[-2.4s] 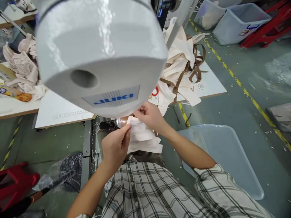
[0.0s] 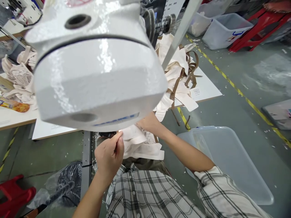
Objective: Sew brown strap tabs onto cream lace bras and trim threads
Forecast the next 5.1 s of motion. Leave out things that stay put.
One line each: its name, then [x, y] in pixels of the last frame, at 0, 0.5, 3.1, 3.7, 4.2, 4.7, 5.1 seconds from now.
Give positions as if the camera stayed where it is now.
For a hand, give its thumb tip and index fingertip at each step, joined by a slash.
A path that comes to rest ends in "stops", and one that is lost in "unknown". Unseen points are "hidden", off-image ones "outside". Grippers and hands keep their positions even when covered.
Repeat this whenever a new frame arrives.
cream lace bra: [139, 144] [135, 145] [130, 141] [143, 145] [145, 138] stops
cream lace bra: hidden hidden hidden hidden [28, 101] [51, 141] [106, 161]
left hand: [119, 139]/[122, 133] [116, 142]/[119, 136] [53, 162]/[56, 167] [65, 126]/[64, 122] [34, 99]/[32, 100] [70, 151]/[77, 149] [112, 170]/[119, 168]
right hand: [128, 114]/[128, 115] [136, 122]/[137, 125] [198, 133]/[187, 129] [150, 150]/[148, 143] unknown

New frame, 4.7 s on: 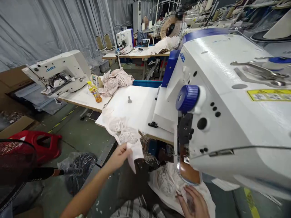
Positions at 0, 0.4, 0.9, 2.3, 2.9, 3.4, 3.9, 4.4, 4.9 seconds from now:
cream lace bra: [122, 132] [145, 169] [145, 185] [150, 179] [153, 192] [156, 205] [157, 206] [147, 193] [151, 185]
left hand: [133, 149]/[134, 151] [151, 195]/[154, 198] [123, 171]/[127, 167] unknown

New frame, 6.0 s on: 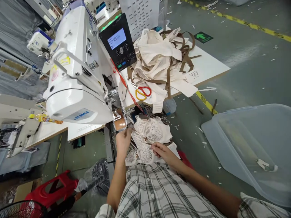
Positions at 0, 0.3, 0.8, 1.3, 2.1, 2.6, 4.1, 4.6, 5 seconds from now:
metal bobbin case: hidden hidden hidden [122, 147] [84, 173] hidden [125, 148] [128, 144] [126, 145]
left hand: [130, 127]/[129, 127] [126, 128]/[122, 122] [124, 125]/[121, 121] [125, 147]/[125, 146] [82, 172]/[88, 170] unknown
right hand: [152, 145]/[154, 151] [152, 142]/[152, 148] [144, 139]/[144, 143] [124, 142]/[125, 141] [81, 151]/[85, 150] [86, 145]/[90, 148] [130, 139]/[123, 137] [130, 145]/[128, 145] [132, 142]/[132, 145]

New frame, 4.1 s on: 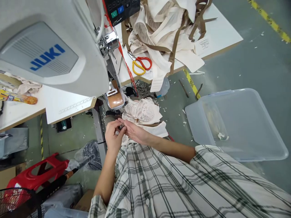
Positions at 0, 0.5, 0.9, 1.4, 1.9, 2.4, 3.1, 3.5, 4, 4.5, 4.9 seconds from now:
metal bobbin case: [118, 130] [121, 125] [120, 126] [121, 130] [107, 125] [117, 126] [133, 126] [125, 127] [129, 127] [130, 123] [131, 123]
thread snips on red cord: [137, 93] [137, 93] [137, 93] [137, 93] [152, 99] [168, 106] [139, 126] [149, 120] [142, 121] [145, 120] [144, 119]
left hand: [124, 126]/[121, 123] [122, 127]/[121, 121] [121, 125]/[119, 122] [121, 126]/[121, 128] [105, 121]/[106, 114] [127, 122]/[125, 109] [135, 128]/[135, 113] [131, 128]/[125, 109] [131, 130]/[126, 112] [130, 126]/[128, 124] [131, 126]/[130, 123]
right hand: [124, 119]/[116, 118] [124, 126]/[122, 126] [127, 122]/[126, 126] [128, 116]/[130, 116] [162, 77]/[159, 76] [165, 106]/[163, 110] [137, 121]/[140, 129] [141, 120]/[139, 124] [130, 123]/[130, 128] [132, 121]/[138, 126] [133, 121]/[139, 126]

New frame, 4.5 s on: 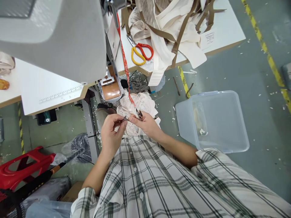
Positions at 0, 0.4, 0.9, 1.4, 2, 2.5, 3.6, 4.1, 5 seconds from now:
thread snips on red cord: [140, 115] [140, 114] [140, 111] [136, 111] [121, 92] [152, 94] hidden hidden hidden
left hand: [125, 122]/[124, 120] [126, 122]/[125, 119] [129, 124]/[126, 121] [124, 111]/[125, 108] [109, 93]/[104, 94] [103, 90]/[99, 90] [15, 113]/[13, 101] unknown
right hand: [129, 117]/[134, 122] [130, 117]/[135, 122] [130, 114]/[131, 117] [126, 114]/[127, 114] [108, 94]/[115, 92] [148, 80]/[148, 87] outside outside outside

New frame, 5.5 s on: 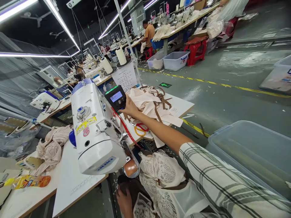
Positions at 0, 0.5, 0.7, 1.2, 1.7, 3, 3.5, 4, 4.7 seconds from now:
cream lace bra: [161, 202] outside outside outside outside outside outside outside [166, 192]
left hand: [127, 185]/[125, 184] outside outside outside outside outside [143, 211]/[145, 205] [170, 210]/[173, 206] [152, 185]/[149, 178]
right hand: [119, 111]/[125, 94] [144, 157]/[142, 152] outside/[153, 212] outside/[133, 215] [133, 207]/[135, 206] outside/[128, 206] [141, 205]/[142, 206] [162, 140]/[163, 140] [161, 173]/[157, 173]

